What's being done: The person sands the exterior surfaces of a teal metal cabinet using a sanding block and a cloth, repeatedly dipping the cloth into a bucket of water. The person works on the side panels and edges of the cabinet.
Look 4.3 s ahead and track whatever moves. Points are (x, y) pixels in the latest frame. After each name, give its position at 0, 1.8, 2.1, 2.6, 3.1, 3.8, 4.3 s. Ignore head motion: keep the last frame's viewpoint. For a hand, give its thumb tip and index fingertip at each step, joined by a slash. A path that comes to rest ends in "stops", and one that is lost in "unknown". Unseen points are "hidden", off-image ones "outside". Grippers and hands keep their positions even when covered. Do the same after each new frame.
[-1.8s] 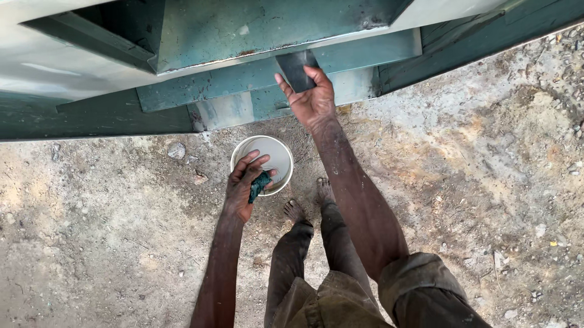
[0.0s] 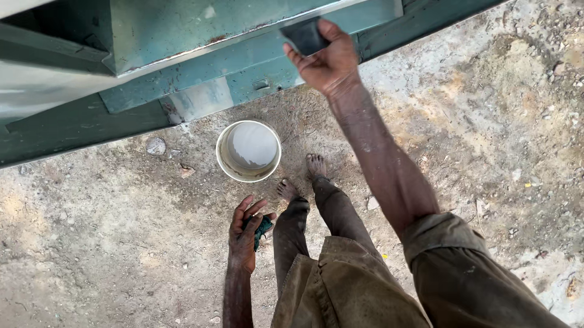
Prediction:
dark rectangular sanding block: (306, 36) outside (421, 88) (407, 169) (349, 84) (343, 31) (292, 48)
crumpled teal cloth: (261, 229) (275, 130) (300, 63) (344, 55) (299, 75) (272, 162) (278, 172)
left hand: (259, 216)/(253, 198) (268, 115)/(261, 91) (291, 45)/(279, 26) (336, 38)/(326, 12) (298, 55)/(293, 28) (271, 146)/(265, 126) (272, 160)/(264, 140)
right hand: (316, 25)/(304, 26) outside (432, 88)/(423, 79) (417, 165)/(411, 162) (358, 84)/(349, 78) (339, 19)/(334, 11) (320, 30)/(313, 21)

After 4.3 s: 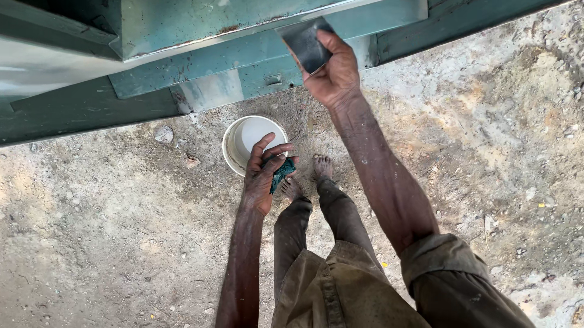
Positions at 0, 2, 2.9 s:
dark rectangular sanding block: (308, 44) (473, 43) (401, 155)
crumpled teal cloth: (283, 172) (334, 73) (341, 64)
left hand: (278, 159)/(271, 137) (328, 55)/(321, 36) (335, 45)/(328, 17)
right hand: (339, 27)/(333, 17) (498, 34)/(485, 21) (411, 149)/(405, 146)

